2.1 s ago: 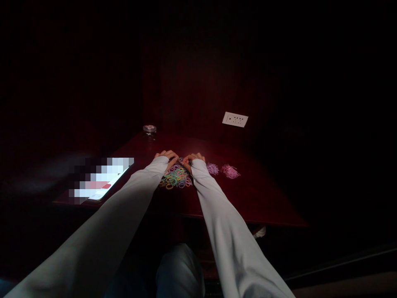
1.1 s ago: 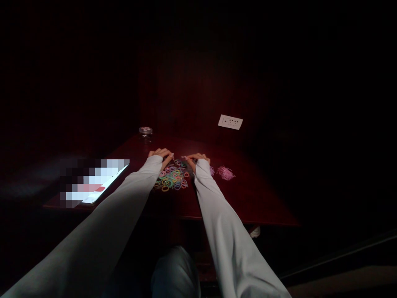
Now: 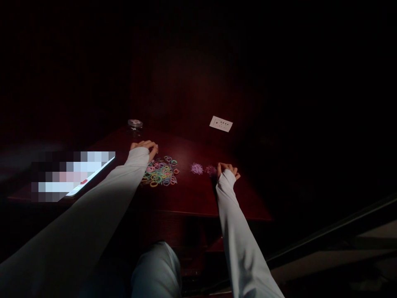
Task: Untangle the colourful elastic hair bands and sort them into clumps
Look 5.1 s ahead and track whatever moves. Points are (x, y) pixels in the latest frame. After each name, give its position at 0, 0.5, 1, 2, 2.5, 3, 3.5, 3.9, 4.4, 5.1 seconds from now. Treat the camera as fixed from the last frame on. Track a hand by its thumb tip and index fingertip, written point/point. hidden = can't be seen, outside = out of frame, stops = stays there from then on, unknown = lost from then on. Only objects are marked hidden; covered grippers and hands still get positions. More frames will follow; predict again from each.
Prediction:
purple hair band: hidden hidden hidden (172, 157) (176, 157) (198, 166) hidden hidden hidden hidden
left hand: (155, 146)/(155, 153) (165, 160)/(167, 160) (161, 157)/(163, 157) (166, 156)/(166, 162) (166, 156)/(167, 159) (166, 154)/(166, 158) (169, 161)/(168, 163) (170, 160)/(166, 168) (170, 158)/(164, 166) (168, 156)/(164, 161)
right hand: (218, 163)/(216, 164) (175, 160)/(174, 161) (171, 163)/(172, 165) (174, 155)/(172, 158) (177, 155)/(177, 156) (199, 160)/(198, 164) (178, 160)/(177, 161) (173, 167)/(172, 166) (170, 168)/(171, 166) (171, 160)/(171, 164)

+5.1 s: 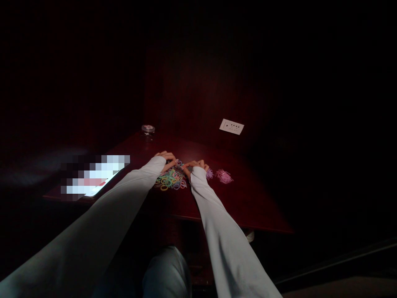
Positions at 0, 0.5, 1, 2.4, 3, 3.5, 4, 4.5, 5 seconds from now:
purple hair band: hidden (180, 163) (180, 165) (205, 171) hidden hidden hidden hidden hidden
pink hair band: hidden hidden hidden hidden hidden (178, 167) (193, 162) (212, 171) hidden
left hand: (178, 160)/(174, 165) (179, 164)/(177, 167) (179, 164)/(175, 168) (169, 160)/(171, 161) (170, 164)/(172, 165) (170, 164)/(172, 165) (168, 160)/(170, 161) (167, 157)/(169, 160) (170, 163)/(174, 167)
right hand: (181, 164)/(181, 168) (178, 162)/(179, 165) (176, 163)/(179, 167) (204, 166)/(205, 166) (178, 165)/(177, 165) (177, 165)/(179, 167) (195, 160)/(194, 162) (211, 170)/(211, 170) (182, 165)/(180, 163)

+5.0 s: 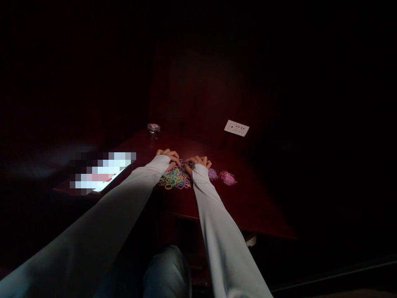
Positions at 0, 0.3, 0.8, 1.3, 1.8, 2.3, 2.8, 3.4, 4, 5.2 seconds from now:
left hand: (174, 162)/(178, 166) (173, 161)/(175, 167) (172, 160)/(173, 166) (174, 162)/(175, 165) (175, 161)/(174, 163) (176, 164)/(177, 166) (176, 164)/(177, 166) (179, 159)/(177, 164) (179, 158)/(178, 161) (174, 147)/(176, 155)

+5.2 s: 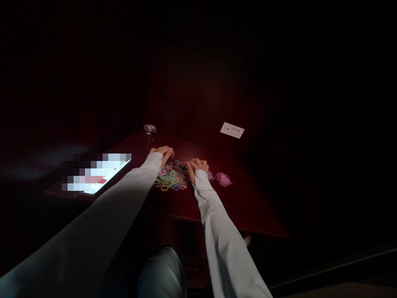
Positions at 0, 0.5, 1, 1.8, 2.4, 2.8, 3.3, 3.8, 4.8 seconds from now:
pink hair band: hidden hidden hidden hidden (179, 161) (180, 162) (179, 160) (183, 158) (213, 171)
left hand: (171, 148)/(173, 156) (173, 150)/(174, 159) (172, 153)/(172, 161) (173, 155)/(171, 163) (177, 159)/(176, 164) (178, 164)/(174, 168) (178, 163)/(176, 168) (176, 156)/(173, 162) (177, 155)/(173, 167)
right hand: (188, 164)/(184, 164) (180, 166)/(174, 173) (176, 165)/(176, 166) (172, 168)/(172, 168) (181, 160)/(180, 161) (180, 160)/(180, 161) (182, 156)/(181, 159) (183, 156)/(182, 159) (211, 166)/(211, 173)

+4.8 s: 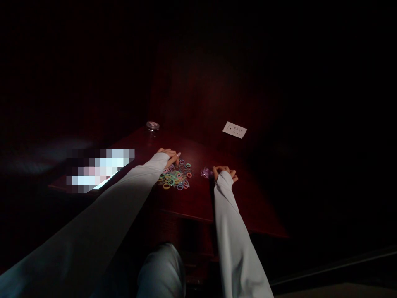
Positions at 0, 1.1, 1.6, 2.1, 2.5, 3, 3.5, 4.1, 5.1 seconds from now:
left hand: (180, 153)/(175, 165) (174, 145)/(167, 158) (174, 147)/(167, 158) (173, 148)/(167, 159) (179, 154)/(176, 162) (179, 151)/(173, 159) (180, 153)/(175, 161) (183, 157)/(179, 163) (184, 159)/(182, 162)
right hand: (213, 165)/(212, 172) (174, 166)/(174, 169) (169, 170)/(173, 170) (170, 171)/(170, 171) (176, 163)/(176, 164) (176, 166)/(177, 164) (178, 160)/(178, 162) (184, 158)/(184, 160) (180, 160)/(180, 161)

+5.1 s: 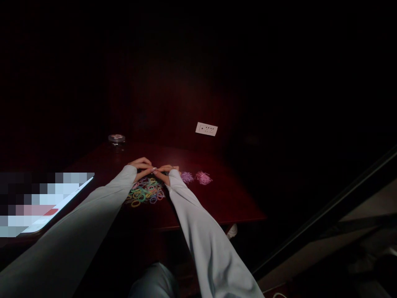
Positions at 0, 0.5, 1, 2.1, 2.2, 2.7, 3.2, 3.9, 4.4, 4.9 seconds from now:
pink hair band: (154, 169) (191, 173) hidden hidden hidden hidden hidden hidden hidden hidden
left hand: (155, 168)/(154, 171) (151, 165)/(153, 165) (142, 157)/(143, 161) (138, 154)/(139, 164) (140, 154)/(140, 164) (141, 155)/(141, 166) (141, 155)/(141, 165) (138, 152)/(145, 160) (120, 142)/(138, 151) (111, 142)/(131, 152)
right hand: (152, 170)/(152, 171) (189, 169)/(190, 174) (170, 181)/(172, 172) (149, 186)/(150, 173) (147, 187)/(148, 175) (150, 167)/(151, 168) (152, 167)/(150, 169) (152, 173)/(150, 170) (158, 164)/(153, 164) (165, 156)/(159, 159)

